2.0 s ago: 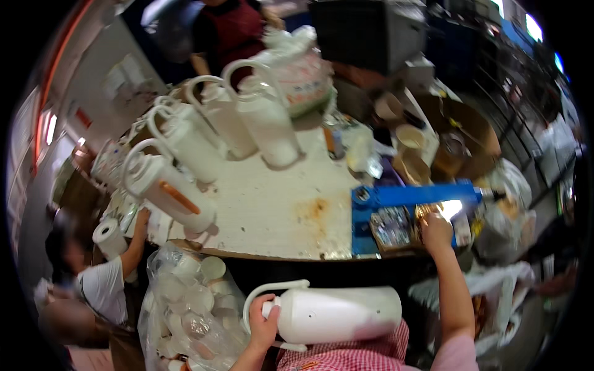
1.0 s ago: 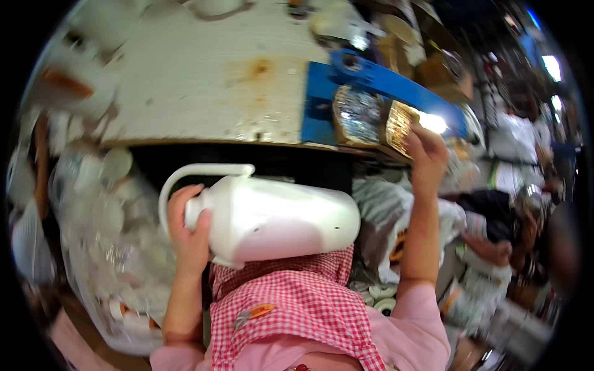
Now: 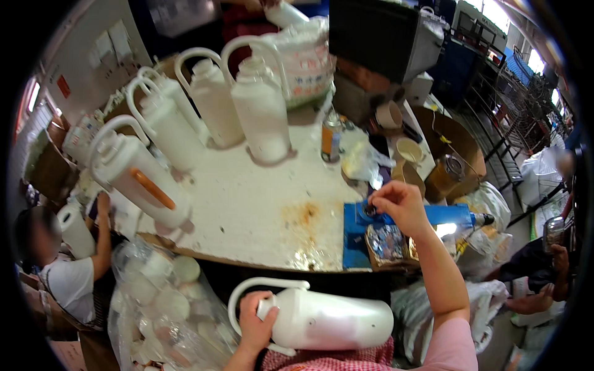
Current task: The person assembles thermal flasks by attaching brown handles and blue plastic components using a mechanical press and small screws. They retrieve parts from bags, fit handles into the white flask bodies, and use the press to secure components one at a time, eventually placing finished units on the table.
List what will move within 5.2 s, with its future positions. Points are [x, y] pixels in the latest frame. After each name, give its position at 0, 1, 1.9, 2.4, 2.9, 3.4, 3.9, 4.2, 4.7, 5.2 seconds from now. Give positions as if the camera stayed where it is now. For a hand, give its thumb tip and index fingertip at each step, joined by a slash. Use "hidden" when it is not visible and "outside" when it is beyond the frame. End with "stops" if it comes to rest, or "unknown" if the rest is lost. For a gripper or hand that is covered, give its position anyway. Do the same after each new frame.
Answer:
white flask body with white carry handle: [327, 321] [318, 323] [315, 319] [317, 321] [299, 315] [284, 303] [277, 242] [341, 211] [387, 212] [389, 210]
small silver washer: hidden hidden hidden [381, 237] [378, 190] [371, 191] hidden hidden hidden hidden
left hand: [275, 311]/[268, 298] [268, 307]/[266, 294] [256, 307]/[258, 290] [264, 309]/[263, 294] [227, 303]/[229, 292] [191, 293]/[198, 284] [173, 251]/[186, 242] [231, 193]/[242, 187] [309, 194]/[316, 191] [314, 192]/[320, 188]
right hand: [372, 200]/[372, 198] [380, 238]/[379, 236] [382, 234]/[381, 232] [383, 239]/[382, 237] [387, 198]/[389, 193] [378, 199]/[378, 198] [347, 236]/[338, 229] [408, 215]/[408, 202] [446, 221]/[449, 207] [449, 221]/[451, 207]

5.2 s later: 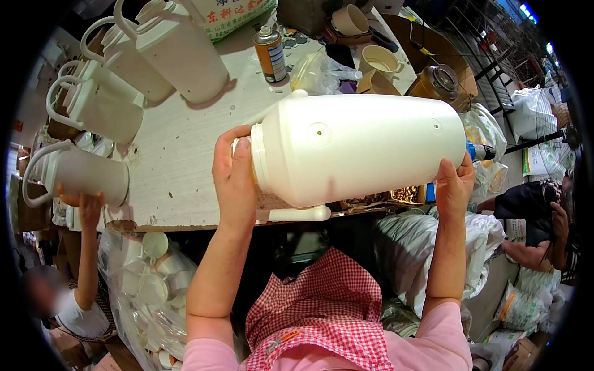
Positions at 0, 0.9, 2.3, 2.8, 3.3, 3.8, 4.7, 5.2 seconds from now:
white flask body with white carry handle: [357, 147] [375, 144] [374, 139] [351, 157] [356, 158] [352, 156] [347, 155] [370, 157]
brown curved handle: hidden hidden [475, 248] [408, 119] [405, 112] [400, 111] [376, 104] [370, 104]
left hand: [242, 138]/[255, 129] [302, 127]/[298, 96] [304, 135]/[302, 96] [348, 153]/[324, 108] [352, 150]/[326, 104] [353, 145]/[329, 103] [349, 150]/[328, 102] [320, 153]/[306, 108]
right hand: [445, 161]/[447, 141] [437, 163]/[443, 158] [470, 239]/[472, 228] [355, 106]/[370, 99] [360, 92]/[376, 97] [361, 93]/[378, 100] [346, 121]/[372, 94] [322, 134]/[345, 108]

